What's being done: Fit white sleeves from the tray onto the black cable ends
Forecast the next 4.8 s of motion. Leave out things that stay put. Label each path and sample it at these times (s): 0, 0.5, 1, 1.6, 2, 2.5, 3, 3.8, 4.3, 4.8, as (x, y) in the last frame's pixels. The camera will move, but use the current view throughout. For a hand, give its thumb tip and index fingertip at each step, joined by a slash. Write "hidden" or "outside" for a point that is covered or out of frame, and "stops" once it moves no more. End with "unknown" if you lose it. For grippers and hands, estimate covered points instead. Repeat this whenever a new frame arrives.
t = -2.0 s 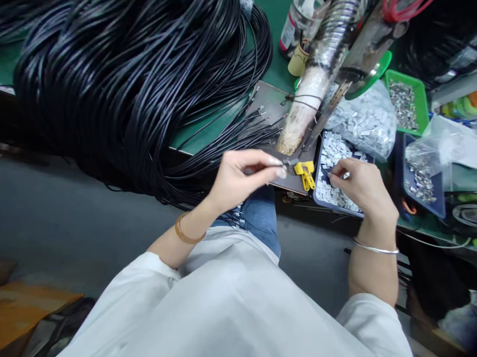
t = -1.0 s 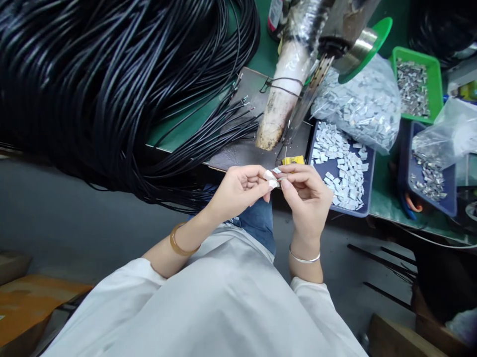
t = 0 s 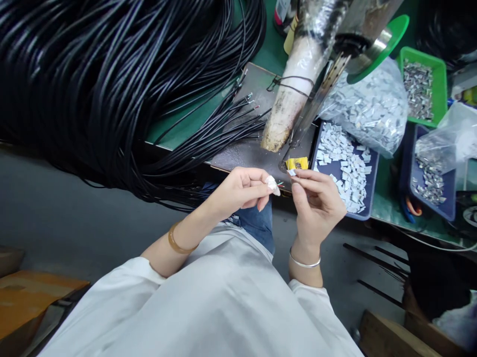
black cable: (268, 184) (263, 181) (260, 171) (261, 166) (261, 169) stops
left hand: (285, 186)/(274, 195) (283, 188)/(282, 188) (279, 173)/(279, 177) (279, 166)/(278, 173) (278, 169)/(276, 176) (277, 172)/(276, 177) (277, 170)/(275, 176) (278, 173)/(271, 183) (277, 169)/(276, 177) (277, 172)/(274, 180)
right hand: (293, 185)/(292, 182) (300, 184)/(300, 182) (291, 185)/(292, 184) (286, 179)/(287, 178) (283, 179)/(287, 179) (285, 179)/(288, 180) (284, 174)/(284, 173) (285, 179)/(285, 177) (285, 175)/(285, 174) (284, 178)/(288, 179)

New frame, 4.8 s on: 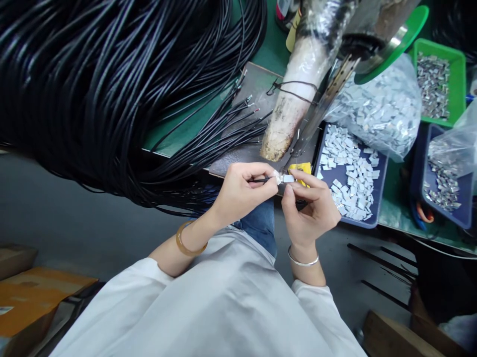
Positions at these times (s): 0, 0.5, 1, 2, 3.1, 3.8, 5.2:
black cable: (262, 179) (254, 214) hidden hidden hidden hidden hidden
white sleeve: (288, 178) (276, 218) hidden hidden hidden hidden hidden
black cable: hidden hidden (187, 130) (263, 186) (262, 196) (259, 186) (261, 173)
white sleeve: hidden hidden hidden (309, 192) (278, 184) (285, 185) (290, 172)
left hand: (278, 181)/(275, 190) (263, 207)/(268, 204) (190, 94)/(187, 112) (280, 193)/(272, 190) (285, 208)/(272, 211) (280, 190)/(276, 192) (279, 175)/(277, 181)
right hand: (285, 188)/(290, 189) (413, 221)/(441, 212) (339, 168)/(340, 172) (315, 193)/(321, 200) (281, 199)/(279, 197) (292, 200)/(292, 200) (287, 191)/(288, 194)

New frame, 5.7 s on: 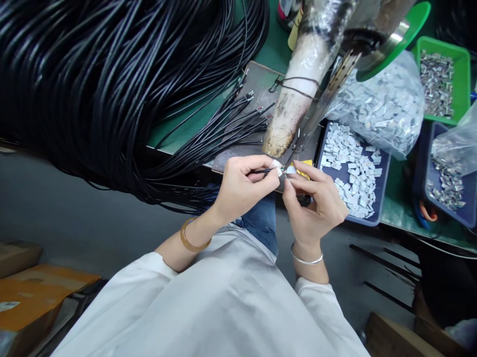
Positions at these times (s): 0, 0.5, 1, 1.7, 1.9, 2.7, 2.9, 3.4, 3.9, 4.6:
black cable: (262, 171) (264, 172) (257, 197) hidden hidden hidden hidden hidden hidden hidden
white sleeve: (291, 170) (291, 172) (288, 204) hidden hidden hidden hidden hidden hidden hidden
black cable: hidden hidden hidden (180, 83) (198, 105) (259, 182) (262, 188) (261, 184) stops
white sleeve: hidden hidden hidden hidden hidden (291, 186) (279, 181) (281, 180) (291, 183) (291, 178)
left hand: (278, 172)/(282, 176) (279, 175)/(281, 179) (275, 198)/(274, 201) (191, 105)/(179, 120) unknown
right hand: (288, 183)/(288, 183) (289, 182)/(288, 182) (392, 208)/(430, 195) (346, 184)/(342, 188) (347, 182)/(345, 184) (292, 190)/(292, 196) (283, 189)/(280, 189) (287, 192)/(284, 190) (298, 195)/(299, 194) (293, 190)/(294, 191)

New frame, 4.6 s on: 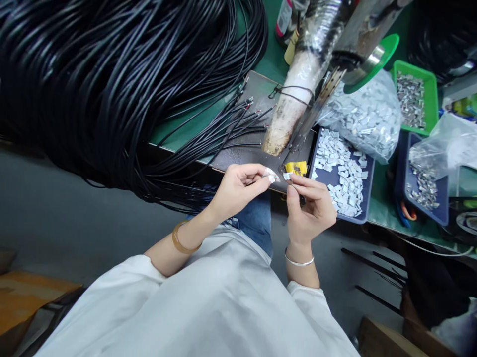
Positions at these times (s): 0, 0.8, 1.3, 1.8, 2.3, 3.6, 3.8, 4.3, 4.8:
black cable: (257, 178) (260, 169) (261, 170) (259, 171) (256, 180) (258, 179) (251, 194) hidden hidden
white sleeve: (288, 176) (286, 167) (285, 169) (286, 171) (282, 180) (285, 179) (274, 204) hidden hidden
black cable: hidden hidden hidden hidden hidden hidden hidden (232, 109) (258, 182)
left hand: (279, 180)/(277, 183) (277, 171)/(275, 176) (276, 172)/(277, 179) (274, 173)/(273, 180) (275, 181)/(274, 187) (273, 181)/(281, 184) (263, 191)/(272, 191) (240, 123)/(238, 123) (272, 189)/(266, 188)
right hand: (289, 187)/(290, 187) (283, 178)/(283, 178) (283, 179)/(284, 178) (300, 185)/(302, 181) (285, 185)/(285, 186) (303, 189)/(304, 186) unknown

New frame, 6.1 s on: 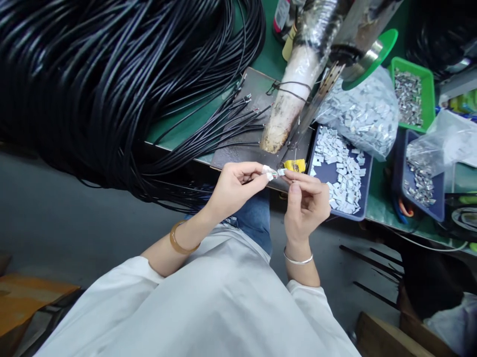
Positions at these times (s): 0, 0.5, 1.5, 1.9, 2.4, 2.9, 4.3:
left hand: (279, 177)/(274, 181) (276, 168)/(272, 176) (272, 169)/(277, 172) (272, 171)/(277, 173) (274, 175)/(277, 180) (269, 179)/(275, 182) (269, 183)/(269, 188)
right hand: (290, 186)/(289, 184) (281, 182)/(280, 186) (282, 178)/(283, 176) (282, 176)/(283, 176) (285, 178)/(286, 178) (283, 178)/(285, 182) (328, 202)/(347, 195)

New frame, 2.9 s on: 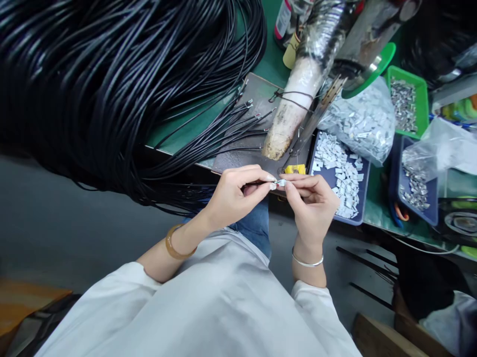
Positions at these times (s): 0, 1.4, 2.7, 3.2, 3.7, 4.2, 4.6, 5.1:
black cable: hidden hidden (237, 163) (256, 196) (261, 181) (265, 189) (265, 192) (261, 192)
white sleeve: hidden hidden hidden hidden (293, 186) (281, 181) (277, 183) (284, 181)
left hand: (272, 185)/(277, 188) (271, 189)/(270, 194) (248, 164)/(255, 159) (259, 196)/(262, 205) (279, 185)/(270, 189) (285, 192)/(277, 195) (287, 194)/(267, 211) (276, 200)/(274, 199)
right hand: (284, 184)/(287, 188) (329, 209)/(348, 203) (322, 174)/(324, 179) (329, 178)/(331, 183) (297, 192)/(295, 194) (285, 187)/(283, 187) (281, 191)/(279, 191) (285, 190)/(283, 188)

